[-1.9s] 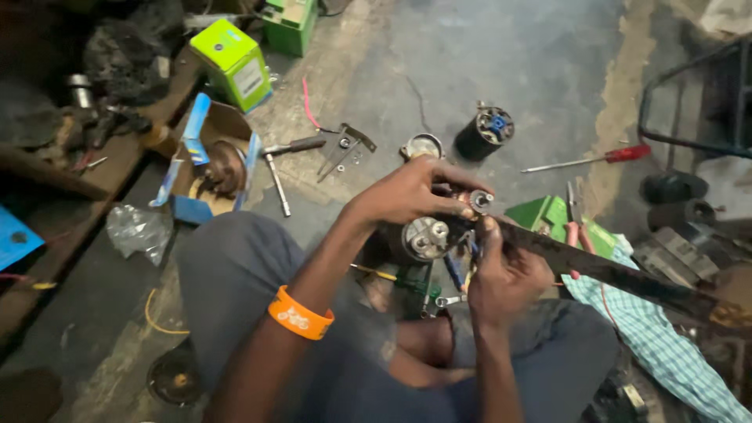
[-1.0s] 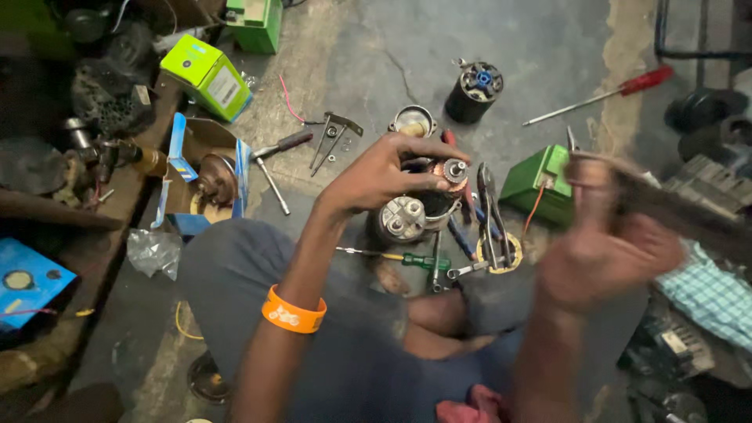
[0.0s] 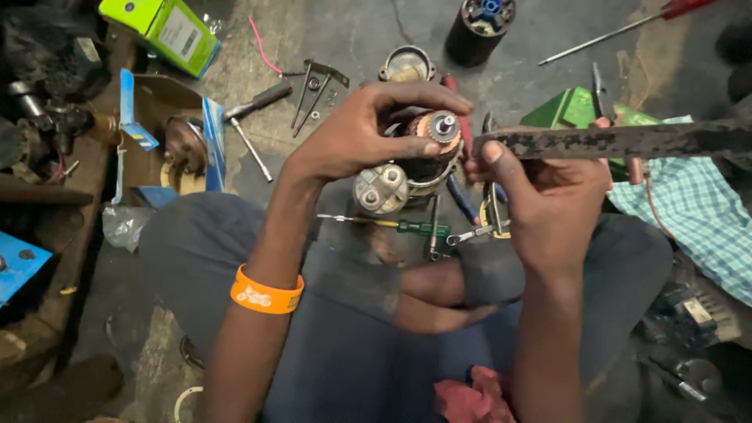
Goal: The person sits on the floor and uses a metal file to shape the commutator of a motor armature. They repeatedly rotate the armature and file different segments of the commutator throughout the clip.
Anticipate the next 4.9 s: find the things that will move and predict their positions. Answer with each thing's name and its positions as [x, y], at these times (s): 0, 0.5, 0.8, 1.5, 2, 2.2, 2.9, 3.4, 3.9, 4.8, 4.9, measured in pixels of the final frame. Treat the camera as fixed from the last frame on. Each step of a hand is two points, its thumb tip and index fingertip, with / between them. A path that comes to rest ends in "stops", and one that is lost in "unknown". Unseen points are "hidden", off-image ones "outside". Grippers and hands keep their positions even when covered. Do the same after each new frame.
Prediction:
long flat metal file: [635, 141] [597, 154] [594, 168] [601, 168] [590, 173] [594, 163] [601, 178] [597, 169] [574, 173] [695, 155] [668, 132]
right hand: [493, 145]/[494, 136] [473, 151]/[478, 138] [474, 151]/[478, 142] [474, 144]/[471, 141] [462, 150]/[468, 146] [467, 149]/[472, 146] [478, 155]/[512, 149] [462, 150]/[466, 145] [467, 149]/[468, 140] [507, 136]/[496, 132] [483, 146]/[477, 142]

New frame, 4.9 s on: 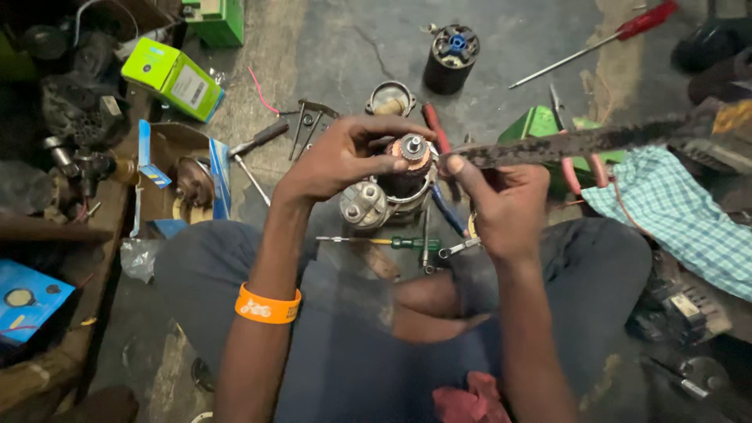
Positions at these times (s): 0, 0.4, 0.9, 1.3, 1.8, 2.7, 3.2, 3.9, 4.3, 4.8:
long flat metal file: [611, 137] [565, 161] [563, 182] [581, 187] [583, 177] [600, 174] [601, 193] [608, 159] [546, 145] [520, 165]
motor armature with copper commutator: [408, 159] [403, 155] [400, 156] [399, 158] [402, 162] [401, 162] [402, 158] [402, 157] [395, 151] [402, 142]
left hand: [406, 171]/[426, 138] [410, 174]/[416, 144] [410, 179]/[415, 145] [410, 177]/[415, 149] [409, 179]/[416, 149] [406, 179]/[414, 149] [406, 174]/[414, 144] [406, 175]/[415, 142] [404, 182]/[416, 145] [404, 161]/[420, 139]
right hand: [456, 160]/[452, 158] [440, 165]/[441, 160] [438, 170]/[438, 162] [434, 169]/[432, 162] [437, 171]/[433, 164] [436, 172]/[434, 170] [434, 168]/[432, 160] [485, 144]/[481, 139] [484, 150]/[486, 146] [466, 178]/[464, 171]

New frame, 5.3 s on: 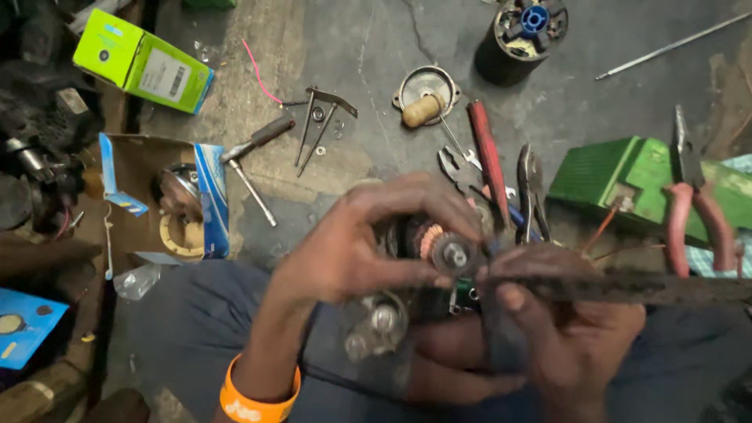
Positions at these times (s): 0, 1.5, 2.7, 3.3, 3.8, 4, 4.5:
long flat metal file: [635, 289] [729, 359] outside outside outside outside outside
motor armature with copper commutator: [437, 246] [439, 256] [439, 257] [431, 246] [438, 264] stops
left hand: [445, 290]/[462, 245] [444, 272]/[472, 233] [438, 277]/[465, 235] [437, 269]/[458, 224] [433, 274]/[463, 224] [442, 272]/[464, 229] [443, 276]/[471, 234]
right hand: [505, 284]/[508, 280] [487, 274]/[485, 262] [483, 275]/[478, 264] [632, 311]/[626, 292] [513, 271]/[509, 259] [490, 266]/[489, 254] [487, 276]/[489, 265]

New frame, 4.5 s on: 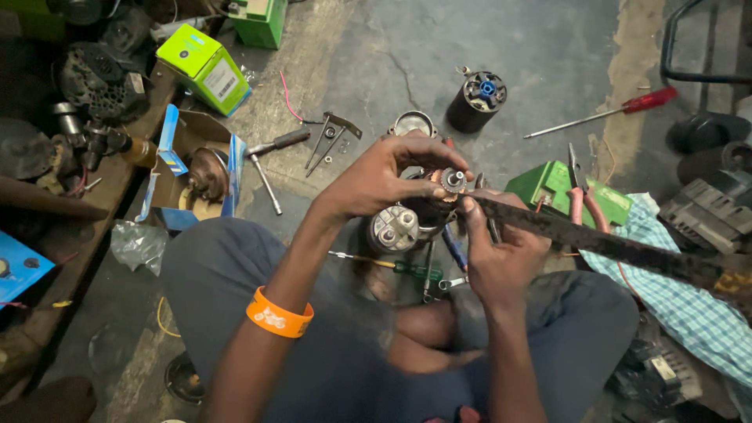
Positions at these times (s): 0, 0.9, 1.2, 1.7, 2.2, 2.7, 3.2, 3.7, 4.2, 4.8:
long flat metal file: [623, 249] [617, 247] [614, 251] [615, 320] [632, 268] [615, 259] [612, 277] [621, 245] [617, 258] [615, 254]
right hand: [468, 203]/[470, 196] [473, 202]/[473, 193] [474, 202]/[472, 195] [470, 204]/[470, 192] [471, 200]/[471, 195] [466, 200]/[469, 194] [478, 203]/[475, 196] [487, 206]/[485, 199] [476, 201]/[475, 195] [473, 201]/[472, 192]

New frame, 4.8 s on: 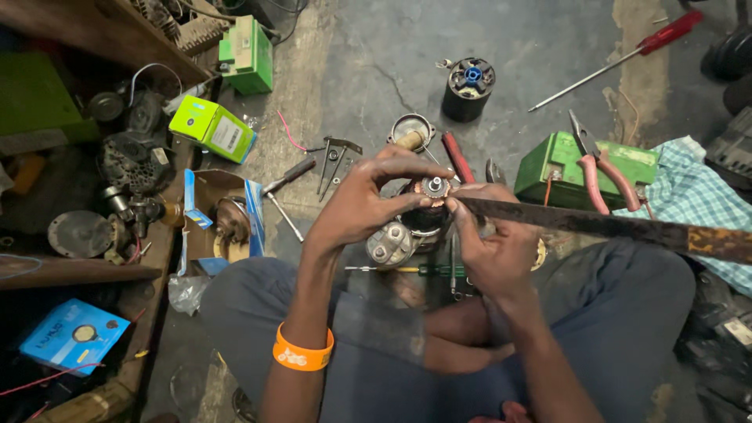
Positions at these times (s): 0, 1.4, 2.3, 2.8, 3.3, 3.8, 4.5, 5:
long flat metal file: [617, 228] [597, 219] [593, 221] [630, 238] [625, 158] [609, 198] [593, 208] [592, 237]

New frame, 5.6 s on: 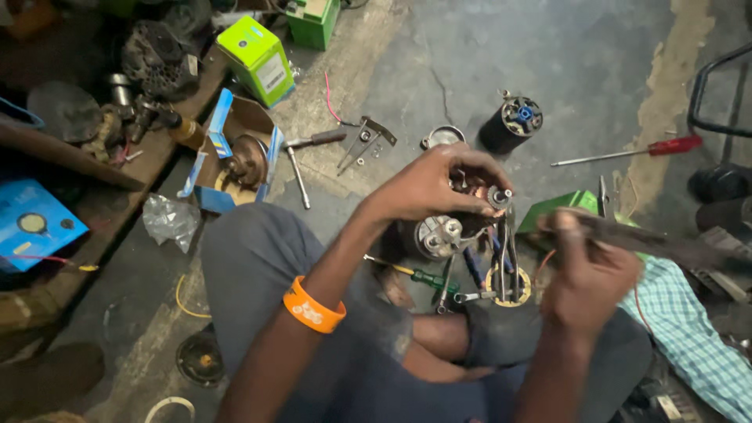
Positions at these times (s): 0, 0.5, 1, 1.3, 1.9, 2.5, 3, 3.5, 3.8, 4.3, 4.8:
long flat metal file: [658, 247] [649, 249] [640, 237] [660, 253] [652, 245] [642, 267] [677, 254] [663, 225] [656, 252] [646, 256] [641, 263]
left hand: [491, 216]/[506, 187] [490, 209]/[511, 181] [488, 206]/[511, 183] [491, 210]/[512, 187] [489, 210]/[509, 181] [487, 209]/[509, 183] [490, 209]/[510, 185] [495, 219]/[520, 188] [497, 212]/[521, 181] [499, 213]/[516, 181] [497, 213]/[512, 182]
right hand: [564, 213]/[561, 210] [518, 213]/[517, 208] [510, 212]/[515, 205] [554, 203]/[556, 202] [518, 214]/[514, 211] [508, 212]/[512, 208] [577, 199]/[570, 203] [527, 218]/[519, 211] [527, 217]/[519, 215] [521, 217]/[518, 214] [522, 212]/[520, 208]

